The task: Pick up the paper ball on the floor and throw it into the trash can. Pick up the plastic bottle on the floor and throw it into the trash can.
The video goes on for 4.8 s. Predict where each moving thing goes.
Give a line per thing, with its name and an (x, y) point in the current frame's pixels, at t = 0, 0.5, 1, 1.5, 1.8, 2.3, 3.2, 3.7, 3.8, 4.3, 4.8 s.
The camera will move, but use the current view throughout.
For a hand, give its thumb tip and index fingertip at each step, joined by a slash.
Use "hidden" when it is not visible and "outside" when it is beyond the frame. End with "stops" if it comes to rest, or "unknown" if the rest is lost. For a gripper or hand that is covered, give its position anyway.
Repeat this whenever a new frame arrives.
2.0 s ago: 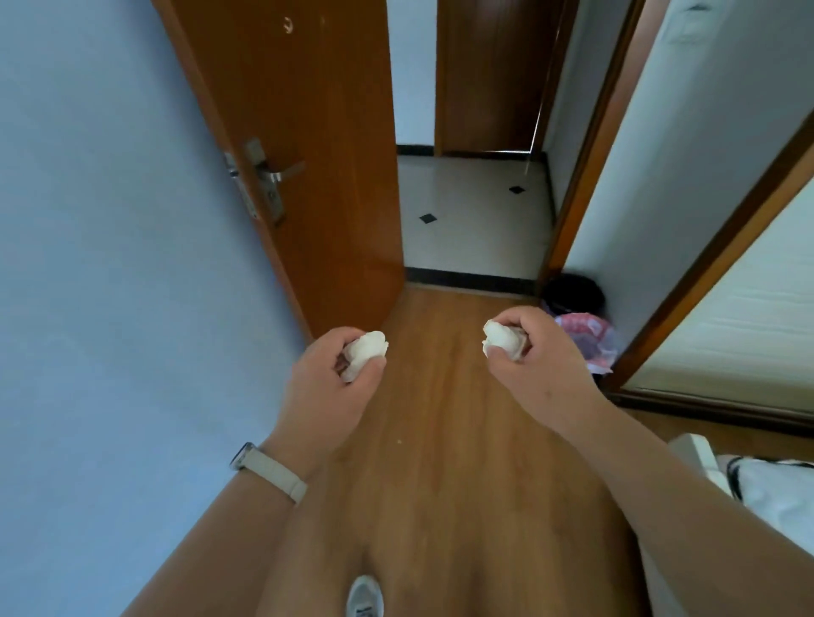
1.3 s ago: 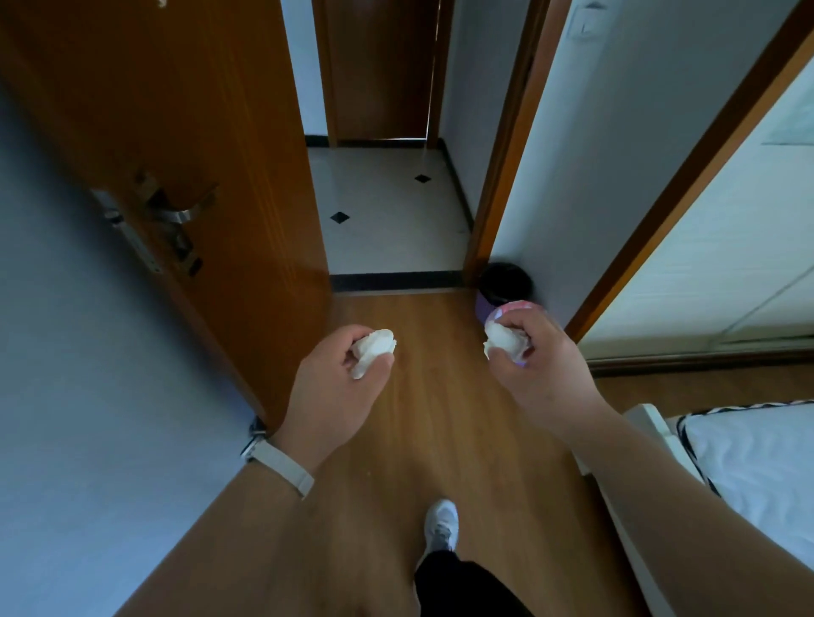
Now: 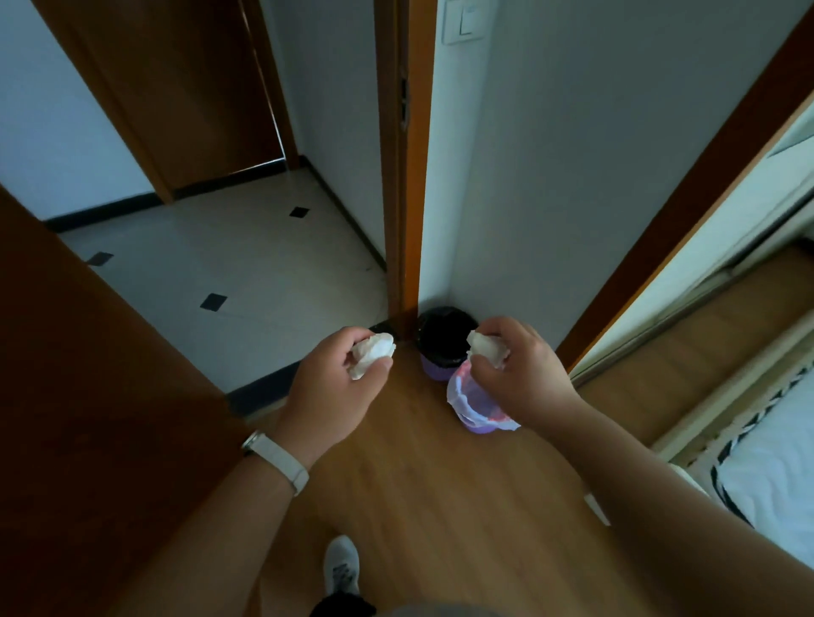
crumpled white paper ball: (371, 351) (336, 261) (399, 210) (445, 227) (441, 262) (435, 321) (443, 291) hidden hidden hidden hidden
crumpled white paper ball: (487, 347) (443, 293) (466, 244) (486, 254) (473, 280) (457, 333) (438, 296) hidden hidden hidden hidden
left hand: (389, 360)/(378, 339) (346, 269)/(345, 257) (406, 220)/(406, 208) (447, 235)/(449, 227) (445, 267)/(444, 262) (436, 323)/(436, 320) (436, 288)/(441, 283) (446, 228)/(454, 225) (451, 221)/(461, 218) (500, 222)/(517, 218) (607, 280)/(631, 278)
right hand: (475, 356)/(475, 333) (432, 297)/(437, 280) (459, 242)/(462, 230) (482, 247)/(485, 241) (470, 274)/(475, 269) (454, 330)/(457, 327) (460, 293)/(469, 293) (470, 234)/(485, 234) (475, 231)/(491, 231) (521, 233)/(543, 241) (645, 320)/(682, 331)

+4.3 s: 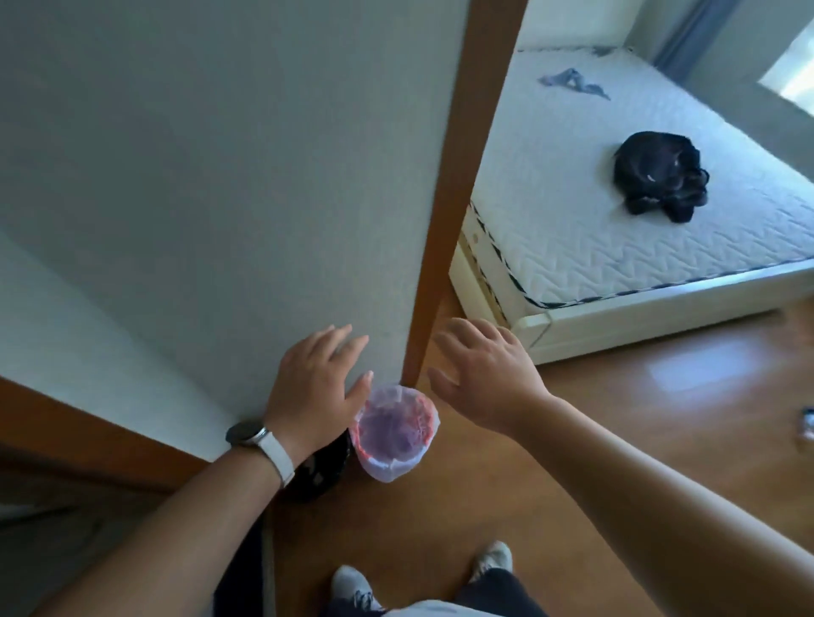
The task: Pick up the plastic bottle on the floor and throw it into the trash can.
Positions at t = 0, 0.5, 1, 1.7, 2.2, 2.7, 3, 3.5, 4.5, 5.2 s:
left hand: (363, 375)/(357, 344) (589, 334)/(572, 305) (777, 320)/(759, 293) outside outside outside outside outside outside outside
right hand: (429, 369)/(437, 343) (665, 338)/(660, 310) outside outside outside outside outside outside outside outside

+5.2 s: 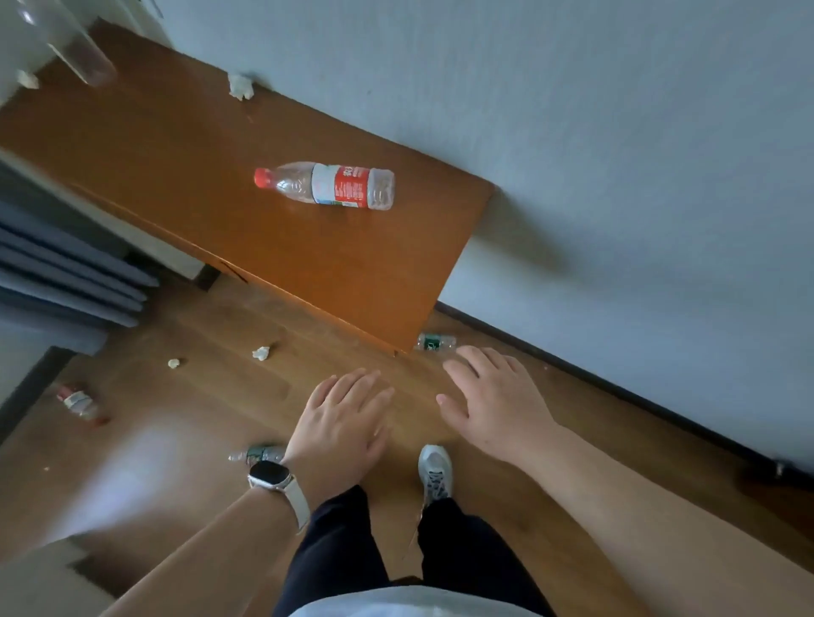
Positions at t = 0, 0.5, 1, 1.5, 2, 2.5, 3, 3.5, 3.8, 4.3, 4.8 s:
red-label plastic bottle with red cap: (373, 299) (373, 299) (373, 299) (373, 299) (373, 299) (374, 303) (382, 319) (412, 317) (448, 349) (538, 363) (640, 375)
green-label plastic bottle with white cap: (434, 342) (434, 342) (434, 342) (434, 342) (434, 342) (423, 343) (431, 346) (459, 341) (499, 365) (617, 396) (771, 478)
left hand: (385, 424)/(386, 396) (410, 398)/(414, 378) (434, 375)/(436, 360) (409, 350)/(409, 334) (394, 320)/(395, 302) (379, 313)/(391, 299) (392, 329)/(391, 311) (425, 326)/(416, 310) (461, 355)/(452, 335) (565, 373)/(554, 341) (686, 402)/(673, 335)
right hand: (441, 393)/(448, 370) (447, 387)/(456, 369) (454, 370)/(459, 363) (437, 359)/(441, 350) (428, 350)/(430, 333) (428, 353)/(430, 337) (430, 357)/(437, 343) (453, 357)/(464, 341) (493, 380)/(505, 368) (605, 419)/(631, 404) (733, 506)/(801, 493)

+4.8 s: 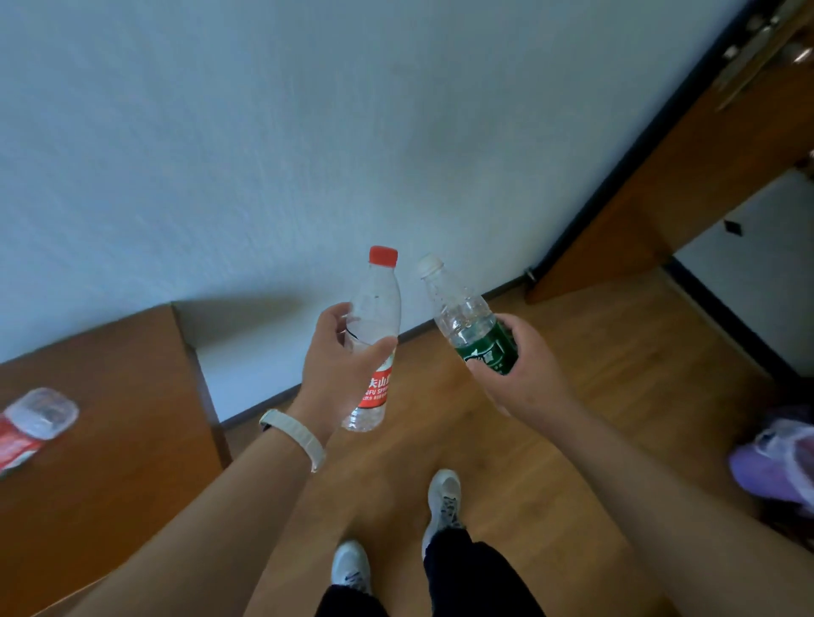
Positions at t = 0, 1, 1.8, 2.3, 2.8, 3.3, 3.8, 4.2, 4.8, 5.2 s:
red-label plastic bottle with red cap: (371, 341) outside outside outside outside outside outside outside outside outside
green-label plastic bottle with white cap: (471, 327) outside outside outside outside outside outside outside outside outside
left hand: (395, 337)/(356, 304) outside outside outside outside outside outside outside outside outside
right hand: (469, 364)/(484, 321) outside outside outside outside outside outside outside outside outside

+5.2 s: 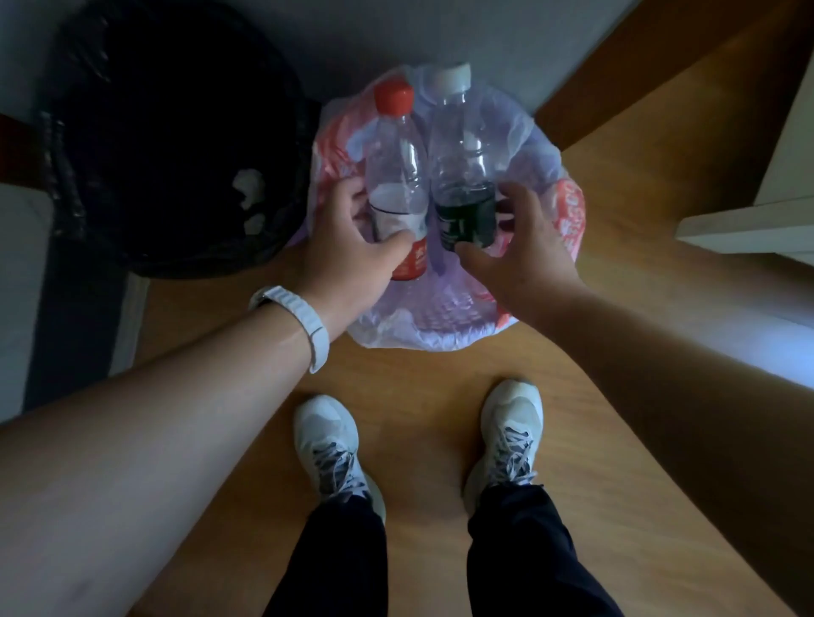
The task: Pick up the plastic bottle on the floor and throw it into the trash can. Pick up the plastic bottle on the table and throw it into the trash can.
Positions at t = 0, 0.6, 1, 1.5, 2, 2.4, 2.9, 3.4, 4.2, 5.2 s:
red-label plastic bottle with red cap: (398, 191) (399, 224) (399, 224) (399, 224) hidden hidden hidden hidden hidden hidden
green-label plastic bottle with white cap: (463, 182) (461, 212) (461, 212) (461, 212) hidden hidden hidden hidden hidden hidden
left hand: (412, 232)/(377, 181) (296, 265)/(270, 109) unknown
right hand: (457, 246)/(493, 189) (633, 256)/(648, 65) unknown

